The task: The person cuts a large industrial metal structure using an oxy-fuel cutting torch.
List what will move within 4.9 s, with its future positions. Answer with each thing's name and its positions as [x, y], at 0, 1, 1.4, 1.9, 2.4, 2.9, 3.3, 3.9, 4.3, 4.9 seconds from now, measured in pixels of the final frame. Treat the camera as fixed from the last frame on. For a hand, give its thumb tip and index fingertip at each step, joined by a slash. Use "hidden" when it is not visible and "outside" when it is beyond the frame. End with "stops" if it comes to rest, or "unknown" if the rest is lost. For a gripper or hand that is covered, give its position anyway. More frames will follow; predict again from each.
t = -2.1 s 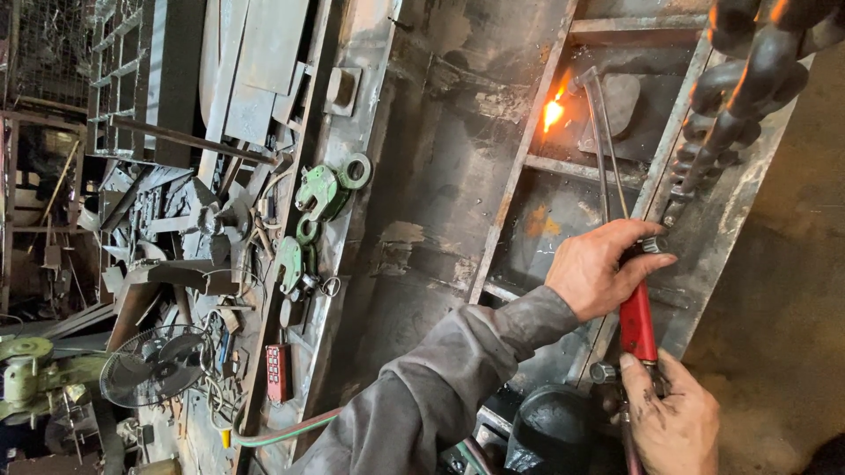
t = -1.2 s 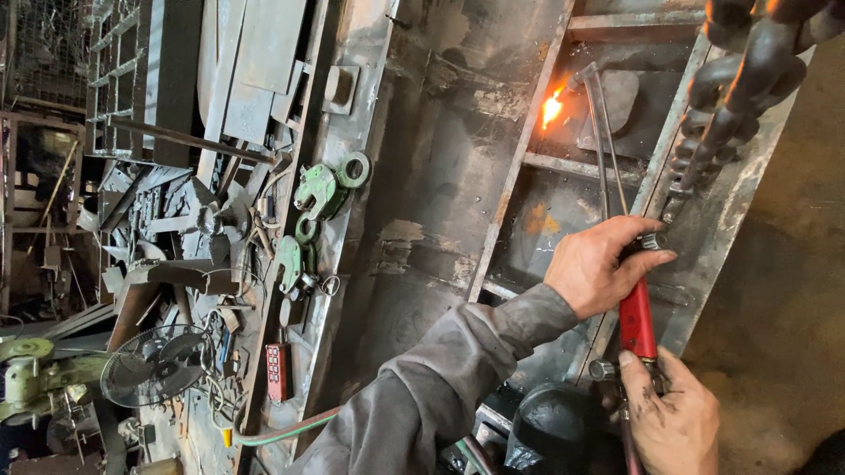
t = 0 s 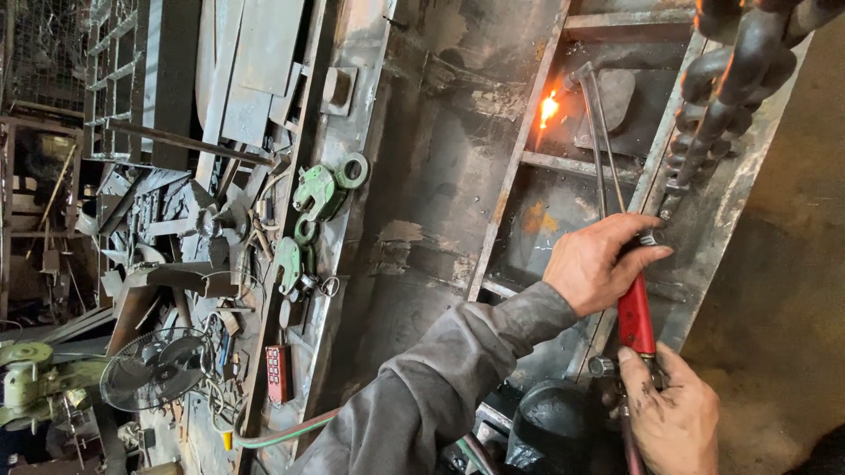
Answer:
left hand: [666, 255]/[656, 226] [666, 256]/[653, 221] [666, 254]/[650, 222] [664, 250]/[648, 220] [658, 251]/[643, 217] [658, 254]/[643, 221] [656, 258]/[643, 223] [656, 261]/[642, 227] [654, 263]/[644, 228] [653, 268]/[642, 235]
right hand: [623, 354]/[625, 350] [622, 353]/[628, 345] [623, 352]/[631, 342] [626, 347]/[631, 334] [620, 346]/[626, 334] [615, 351]/[626, 341] [614, 353]/[623, 344] [612, 356]/[619, 347] [612, 359]/[620, 350] [608, 363]/[610, 352]

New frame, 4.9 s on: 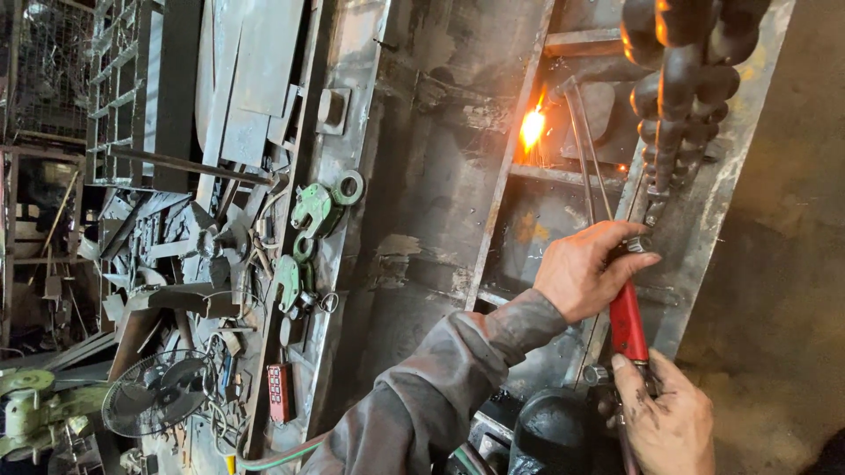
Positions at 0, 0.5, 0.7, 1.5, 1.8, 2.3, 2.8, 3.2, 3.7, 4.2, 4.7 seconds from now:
right hand: [618, 363]/[619, 353] [612, 364]/[616, 363] [613, 359]/[614, 367] [610, 353]/[610, 360] [616, 357]/[617, 363] [622, 361]/[625, 346] [618, 358]/[629, 333] [615, 361]/[627, 332] [616, 366]/[629, 345] [616, 370]/[626, 352] [614, 363]/[623, 343]

